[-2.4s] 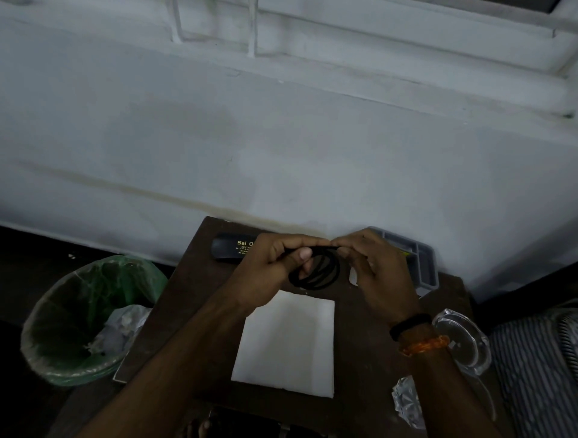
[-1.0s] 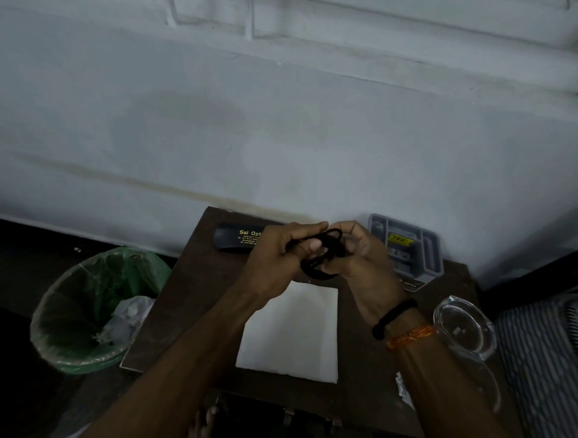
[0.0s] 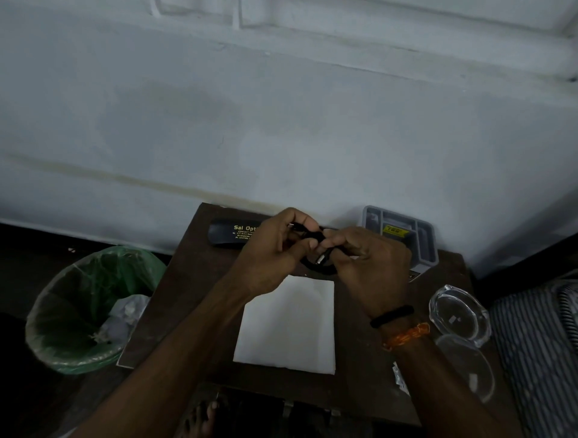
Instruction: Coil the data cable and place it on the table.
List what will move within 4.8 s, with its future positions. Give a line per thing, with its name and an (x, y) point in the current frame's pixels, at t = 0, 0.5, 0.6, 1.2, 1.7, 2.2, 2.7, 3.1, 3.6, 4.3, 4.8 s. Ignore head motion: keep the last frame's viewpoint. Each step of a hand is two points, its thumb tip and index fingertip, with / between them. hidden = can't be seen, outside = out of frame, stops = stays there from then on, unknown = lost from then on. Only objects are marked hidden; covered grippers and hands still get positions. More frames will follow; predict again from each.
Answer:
black data cable: (319, 252) (317, 247) (316, 245) (313, 257) (300, 237) (307, 237) (310, 252) (317, 252) (325, 253) (316, 246) (316, 246)
black spectacle case: (238, 232) (238, 232) (238, 232) (238, 232) (238, 232) (238, 232) (238, 232) (238, 232) (238, 232) (251, 229) (249, 226)
left hand: (313, 241)/(316, 229) (318, 246)/(315, 228) (317, 243)/(315, 226) (308, 258)/(304, 235) (287, 228)/(292, 205) (295, 234)/(304, 222) (298, 250)/(297, 250) (298, 247)/(295, 243) (292, 248)/(299, 239) (272, 239)/(264, 240) (258, 245)/(254, 242)
right hand: (336, 243)/(328, 241) (337, 243)/(326, 241) (335, 240)/(325, 235) (315, 230)/(323, 226) (314, 247)/(314, 235) (320, 246)/(313, 228) (329, 249)/(328, 240) (332, 253)/(333, 253) (339, 261)/(338, 260) (328, 259)/(334, 252) (332, 256)/(337, 242)

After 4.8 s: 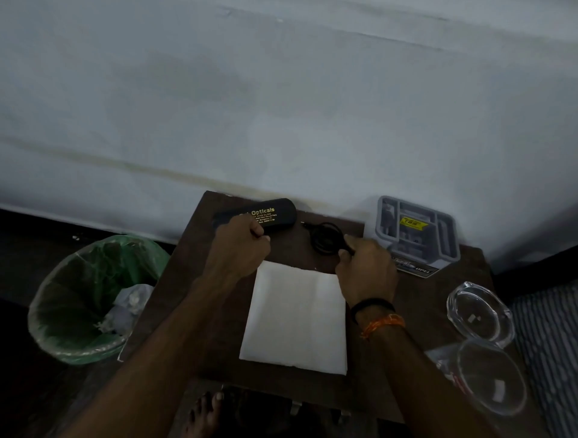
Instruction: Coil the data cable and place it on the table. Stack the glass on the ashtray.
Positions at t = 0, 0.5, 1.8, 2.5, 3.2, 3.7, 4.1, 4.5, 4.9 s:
clear drinking glass: (482, 376) (482, 376) (482, 376) (467, 374) (564, 308) (518, 294) (506, 263) (502, 250) (504, 251)
glass ashtray: (480, 314) (480, 314) (480, 314) (480, 314) (487, 319) (480, 311) (483, 286) (486, 277) (482, 278)
left hand: (266, 237)/(261, 233) (261, 237)/(257, 227) (359, 295)/(360, 274) (407, 313)/(413, 301) (506, 362)/(476, 294) (504, 349)/(469, 287) (508, 318)/(461, 266) (508, 303)/(459, 253) (427, 334)/(410, 332)
right hand: (344, 249)/(350, 235) (339, 273)/(339, 267) (381, 320)/(379, 300) (428, 389)/(500, 322) (534, 312)/outside (495, 300)/(547, 256) (487, 277)/(531, 238) (482, 265)/(527, 226) (465, 272)/(462, 274)

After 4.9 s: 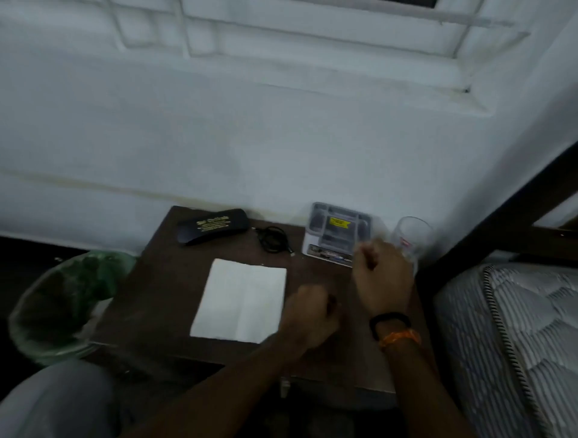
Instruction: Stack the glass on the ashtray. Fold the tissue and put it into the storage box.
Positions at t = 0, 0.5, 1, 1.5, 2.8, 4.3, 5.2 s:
white paper tissue: (241, 301) (241, 301) (234, 300) (236, 300) (280, 242) (290, 243) (276, 246)
left hand: (338, 304)/(329, 306) (207, 289)/(201, 271) (213, 292)/(204, 263) (215, 291)/(204, 254) (263, 247)/(271, 229) (278, 236)/(286, 228) (274, 225)/(280, 226)
right hand: (358, 251)/(356, 253) (262, 293)/(274, 294) (263, 294)/(264, 291) (254, 295)/(254, 292) (292, 255)/(298, 231) (299, 257)/(307, 232) (273, 248)/(282, 229)

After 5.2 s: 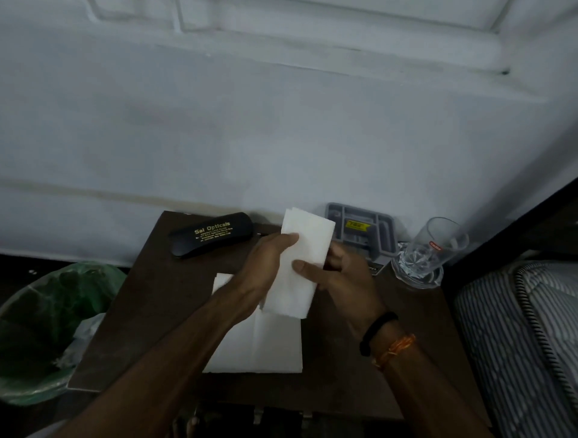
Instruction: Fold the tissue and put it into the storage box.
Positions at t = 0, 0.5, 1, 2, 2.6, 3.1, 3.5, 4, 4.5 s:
white paper tissue: (299, 262) (343, 255) (384, 185) (381, 185) (372, 186) (374, 191) (373, 198) (368, 201) (367, 202)
left hand: (295, 235)/(301, 236) (325, 264)/(326, 256) (363, 199)/(357, 194) (353, 208)/(349, 201) (354, 213)/(345, 197) (362, 211)/(349, 201) (353, 212)/(349, 210) (355, 212)/(346, 200) (342, 203)/(335, 195)
right hand: (297, 264)/(304, 240) (344, 264)/(349, 246) (385, 206)/(393, 201) (381, 205)/(388, 209) (371, 217)/(382, 219) (375, 212)/(381, 212) (378, 211)/(384, 216) (377, 209)/(385, 206) (387, 204)/(400, 187)

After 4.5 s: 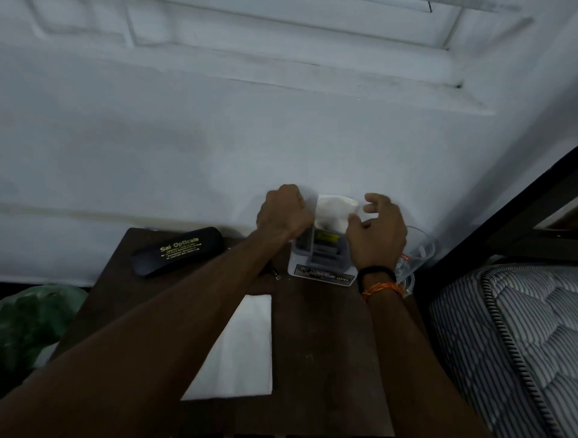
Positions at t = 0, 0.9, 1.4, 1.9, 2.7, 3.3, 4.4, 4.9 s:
white paper tissue: (238, 352) (218, 347) (219, 345) (222, 338) (238, 300) (214, 297) (244, 290) (247, 287)
left hand: (309, 215)/(302, 207) (189, 323)/(186, 318) (186, 322)/(188, 312) (196, 321)/(188, 319) (227, 283)/(236, 273) (234, 259)/(245, 272) (238, 314)/(240, 275) (232, 318)/(226, 284)
right hand: (353, 215)/(365, 197) (245, 328)/(266, 319) (233, 322)/(261, 305) (232, 336)/(234, 316) (248, 302)/(253, 275) (218, 302)/(214, 280) (241, 314)/(253, 285) (241, 322)/(259, 295)

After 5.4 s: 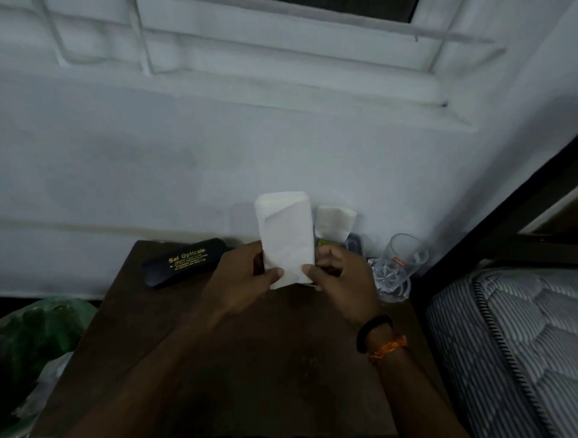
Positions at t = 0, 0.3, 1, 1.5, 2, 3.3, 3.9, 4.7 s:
white paper tissue: (287, 238) (337, 219) (342, 224) (338, 224) (339, 227) (340, 233) (337, 235) (332, 240)
left hand: (282, 268)/(282, 248) (321, 246)/(309, 241) (325, 243)/(317, 241) (323, 244)/(311, 233) (325, 243)/(312, 228) (325, 245)/(321, 237) (328, 245)/(317, 231) (317, 261)/(299, 245)
right hand: (305, 266)/(309, 261) (339, 247)/(343, 245) (343, 251)/(347, 246) (343, 252)/(349, 245) (345, 255)/(351, 243) (349, 239)/(351, 233) (346, 240)/(352, 229) (346, 269)/(358, 260)

